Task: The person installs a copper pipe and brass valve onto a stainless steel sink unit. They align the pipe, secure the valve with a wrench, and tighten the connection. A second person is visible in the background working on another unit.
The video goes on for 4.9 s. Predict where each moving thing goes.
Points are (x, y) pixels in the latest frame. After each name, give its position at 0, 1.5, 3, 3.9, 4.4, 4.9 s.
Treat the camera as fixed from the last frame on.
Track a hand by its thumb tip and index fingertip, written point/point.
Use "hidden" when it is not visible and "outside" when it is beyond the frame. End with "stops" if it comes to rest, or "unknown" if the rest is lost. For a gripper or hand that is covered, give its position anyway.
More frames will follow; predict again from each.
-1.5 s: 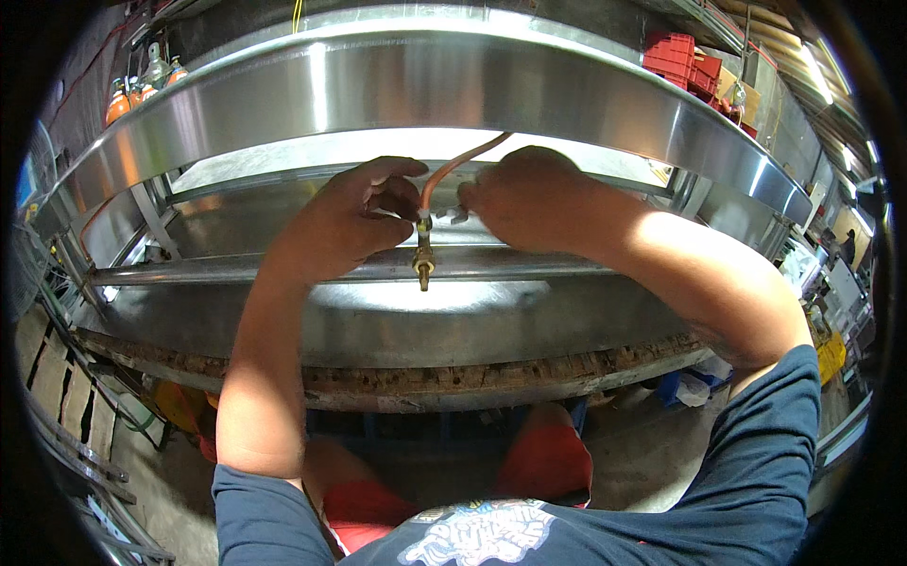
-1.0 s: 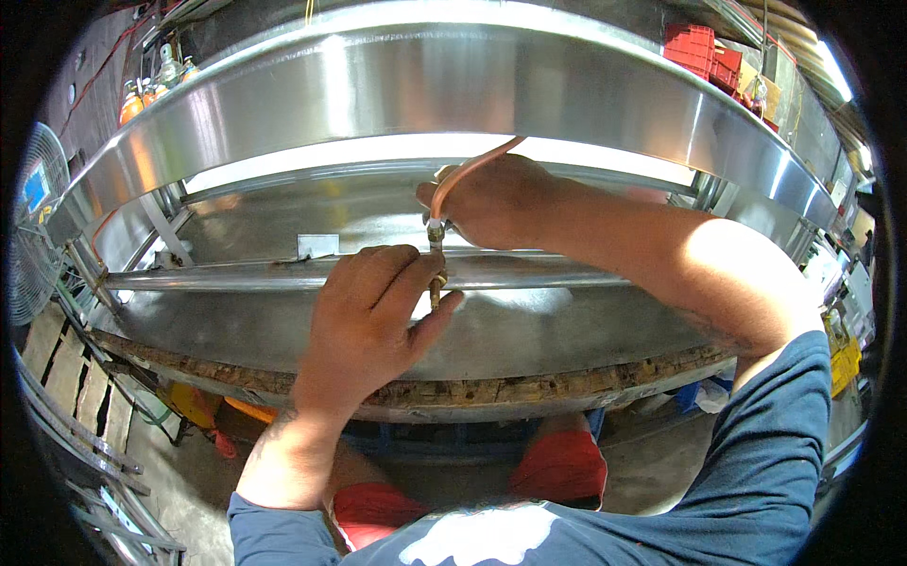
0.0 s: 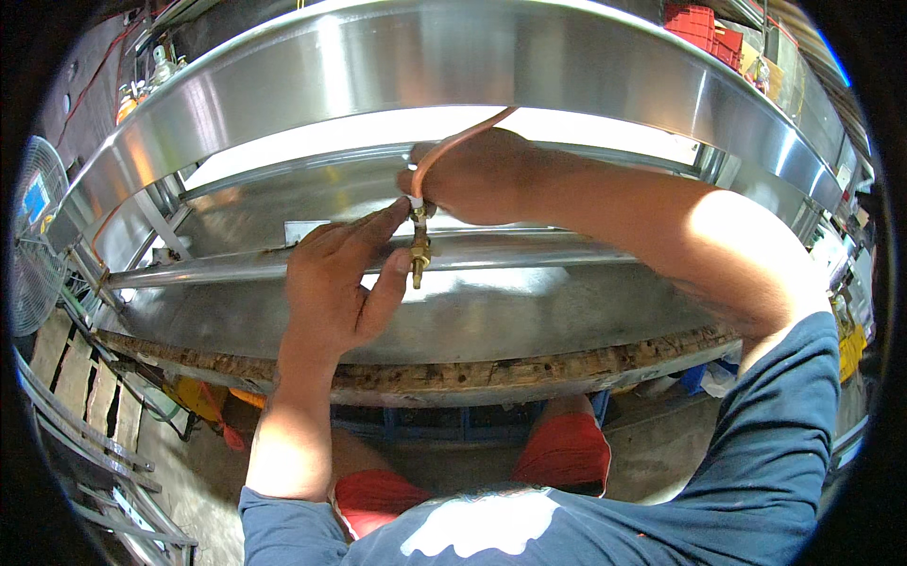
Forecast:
silver open-end wrench: hidden hidden (435, 212) (450, 195) (469, 204) (438, 203)
left hand: (400, 248)/(399, 204) (401, 236)/(408, 195) (392, 231)/(398, 196) (400, 224)/(403, 192) (394, 220)/(397, 183) (396, 227)/(401, 194)
right hand: (435, 195)/(423, 190) (450, 189)/(430, 188) (423, 187)/(402, 183) (490, 194)/(475, 184) (491, 204)/(491, 189) (457, 194)/(453, 190)

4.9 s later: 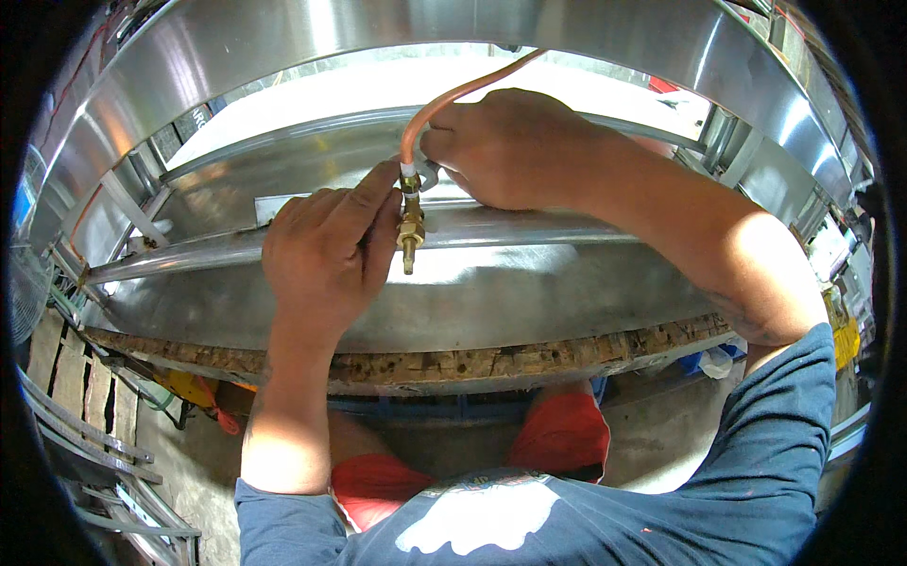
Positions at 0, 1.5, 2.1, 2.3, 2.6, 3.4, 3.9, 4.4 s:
silver open-end wrench: (431, 171) (450, 195) (465, 147) (456, 144) (446, 155) (445, 164) (442, 173) (455, 179)
left hand: (382, 200)/(388, 162) (386, 198)/(395, 163) (379, 200)/(386, 164) (380, 202)/(387, 163) (383, 204)/(390, 166) (379, 202)/(382, 165) (364, 204)/(373, 157) (384, 198)/(393, 160)
right hand: (453, 161)/(447, 157) (509, 222)/(524, 215) (477, 153)/(464, 147) (467, 151)/(441, 153) (461, 156)/(438, 164) (457, 186)/(453, 164) (499, 191)/(487, 170) (494, 199)/(485, 170)

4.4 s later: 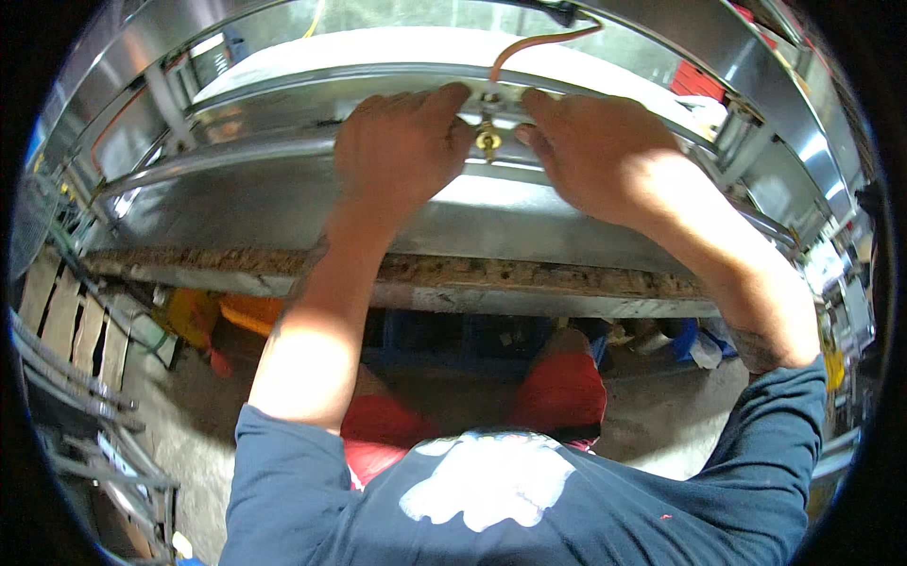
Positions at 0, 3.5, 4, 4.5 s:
silver open-end wrench: (514, 112) (647, 281) (657, 284) hidden
right hand: (548, 132)/(539, 110) (646, 296)/(638, 271) (648, 285)/(646, 249) (617, 288)/(610, 273)

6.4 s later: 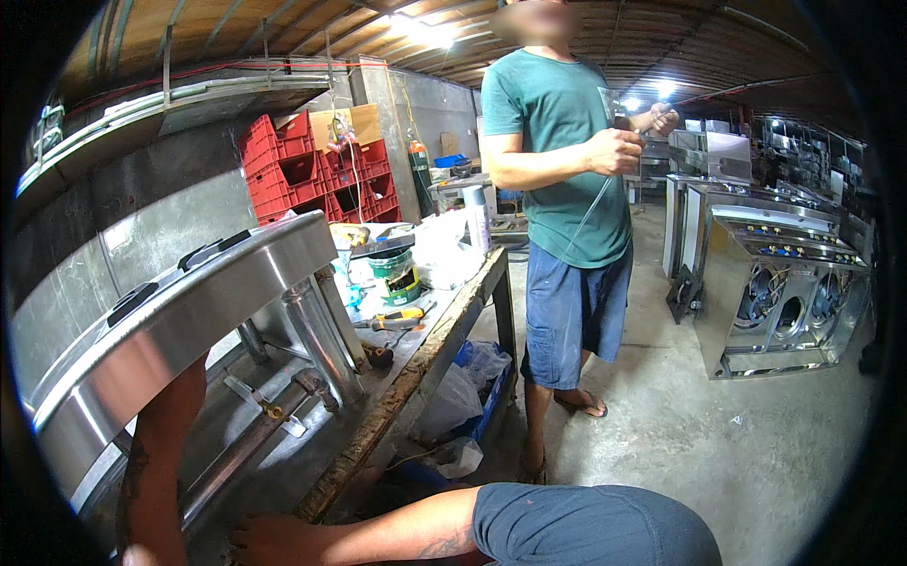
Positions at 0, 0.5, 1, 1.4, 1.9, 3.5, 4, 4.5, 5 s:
thin copper pipe: hidden hidden (250, 379) (247, 373) (245, 353) (249, 364) (231, 351) (242, 345) (241, 352)
left hand: (195, 348)/(170, 319) (208, 337)/(210, 320) (229, 397)/(229, 378) (250, 387)/(230, 381) (251, 360)/(230, 347) (261, 374)/(242, 368) (244, 356)/(222, 353) (239, 356)/(218, 339) (221, 369)/(209, 356)
right hand: outside/(257, 560) outside/(249, 554) outside/(239, 563) (290, 379)/(279, 364) (274, 351)/(269, 342) (227, 346)/(292, 374) (227, 350)/(248, 364) (256, 349)/(232, 339) (237, 356)/(251, 366)

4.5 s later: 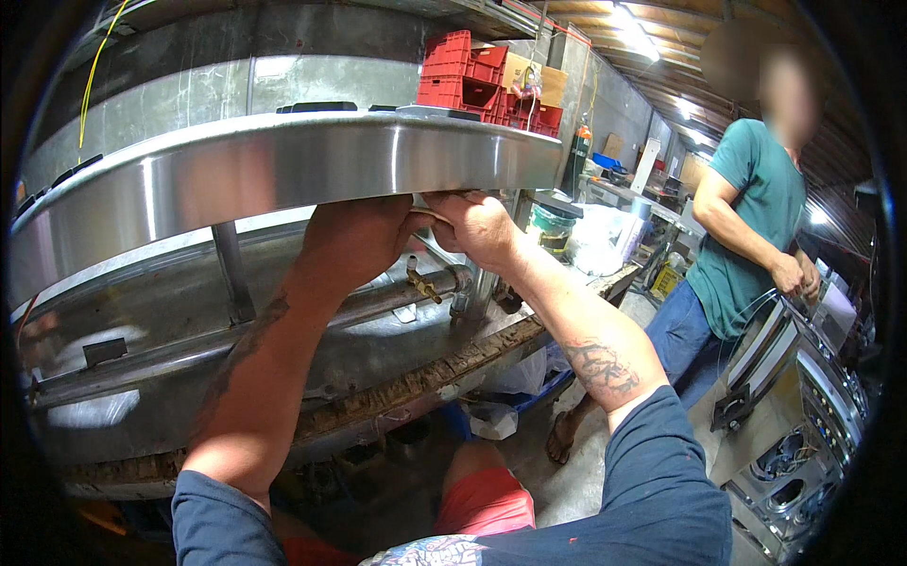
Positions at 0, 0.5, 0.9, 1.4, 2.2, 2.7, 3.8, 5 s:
thin copper pipe: (424, 211) (420, 217) (406, 204) (399, 203) (386, 195) (404, 207) (394, 201) (390, 205)
left hand: (422, 219)/(404, 192) (391, 221)/(381, 203) (392, 200)/(375, 179) (368, 205)/(352, 179) (364, 202)/(360, 173) (363, 196)/(335, 173) (350, 191)/(323, 178) (329, 212)/(336, 194)
right hand: (430, 223)/(412, 201) (413, 218)/(418, 235) (422, 211)/(406, 195) (415, 198)/(404, 214) (395, 179)/(386, 196) (385, 184)/(377, 196) (406, 258)/(403, 246) (396, 273)/(400, 262)

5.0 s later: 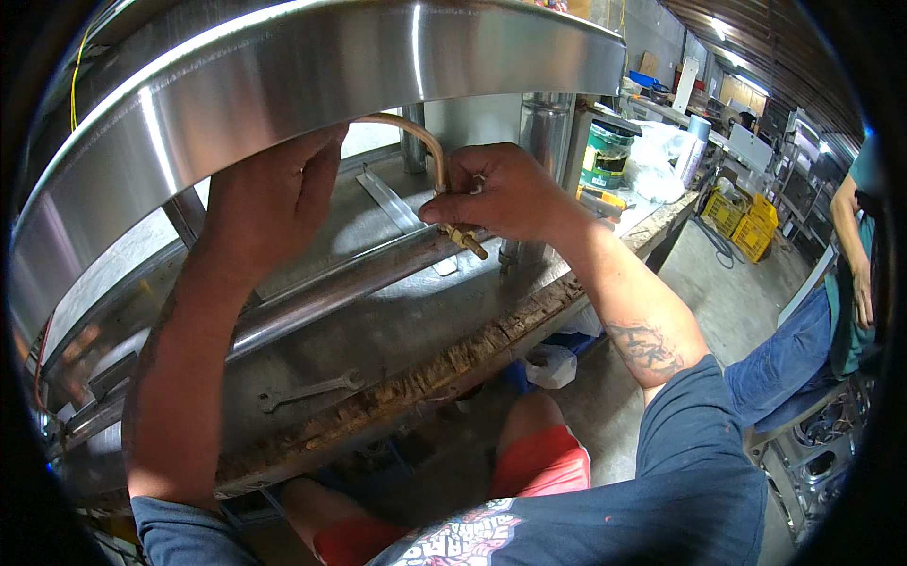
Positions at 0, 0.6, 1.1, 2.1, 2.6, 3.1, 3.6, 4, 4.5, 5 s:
silver open-end wrench: (310, 391) (342, 382) (311, 385) (498, 182) (479, 188) (507, 196) (540, 207) (531, 197) (517, 218) (553, 194)
left hand: (327, 148)/(335, 125) (327, 411)/(325, 379) (304, 398)/(295, 377) (194, 331)/(191, 322) (175, 332)/(173, 331) (167, 337)/(163, 325) (168, 335)/(166, 329) (169, 333)/(170, 334) (171, 331)/(169, 330) (168, 332)/(166, 328)
right hand: (432, 213)/(437, 198) (424, 207)/(428, 194) (418, 205)/(430, 197) (524, 193)/(510, 175) (506, 200)/(482, 183) (534, 211)/(537, 205) (555, 230)/(552, 212) (559, 222)/(550, 202) (516, 235)/(507, 224) (595, 208)/(568, 186)

